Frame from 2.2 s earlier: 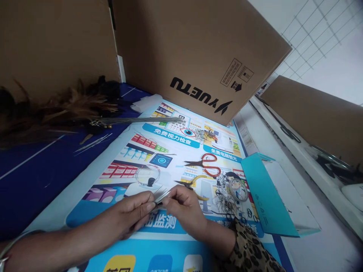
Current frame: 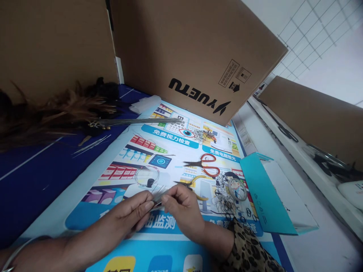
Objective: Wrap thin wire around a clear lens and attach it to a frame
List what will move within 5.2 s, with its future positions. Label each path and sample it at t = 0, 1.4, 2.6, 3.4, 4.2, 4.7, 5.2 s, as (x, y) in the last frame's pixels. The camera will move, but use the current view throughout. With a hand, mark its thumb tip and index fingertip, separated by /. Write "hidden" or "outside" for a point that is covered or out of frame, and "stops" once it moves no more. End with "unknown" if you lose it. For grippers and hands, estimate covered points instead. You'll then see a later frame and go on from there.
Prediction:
right hand: (161, 196)/(166, 203) (163, 195)/(167, 202) (163, 197)/(168, 201) (165, 196)/(168, 201) (164, 195)/(167, 199) (166, 197)/(168, 200) (168, 200)/(168, 202)

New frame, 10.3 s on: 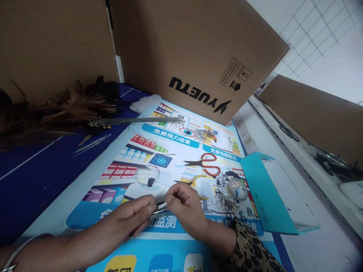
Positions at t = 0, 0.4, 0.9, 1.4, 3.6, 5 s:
bunch of short thin silver wires: (161, 207) (161, 210) (162, 208) (162, 208) (161, 217) (169, 194)
right hand: (165, 199)/(167, 200) (165, 199)/(168, 202) (162, 201)/(165, 203) (163, 203)/(164, 211) (162, 204)/(153, 199) (171, 187)/(165, 191)

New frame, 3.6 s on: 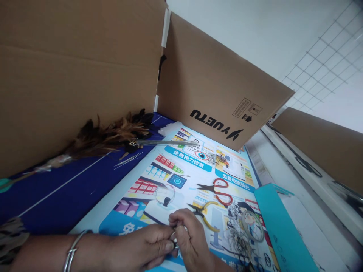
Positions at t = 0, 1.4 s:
bunch of short thin silver wires: (175, 240) (183, 217)
right hand: (177, 227)/(169, 220) (186, 210)/(179, 213)

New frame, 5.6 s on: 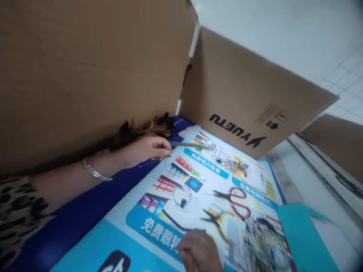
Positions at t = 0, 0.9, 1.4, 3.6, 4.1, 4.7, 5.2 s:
few thin silver wire strands: (167, 159) (182, 231) hidden hidden hidden hidden hidden
left hand: (171, 155)/(167, 155) (175, 233)/(173, 239) (175, 226)/(171, 236) (152, 153)/(152, 157) (148, 152)/(148, 155) (162, 148)/(160, 150) (166, 146)/(165, 147)

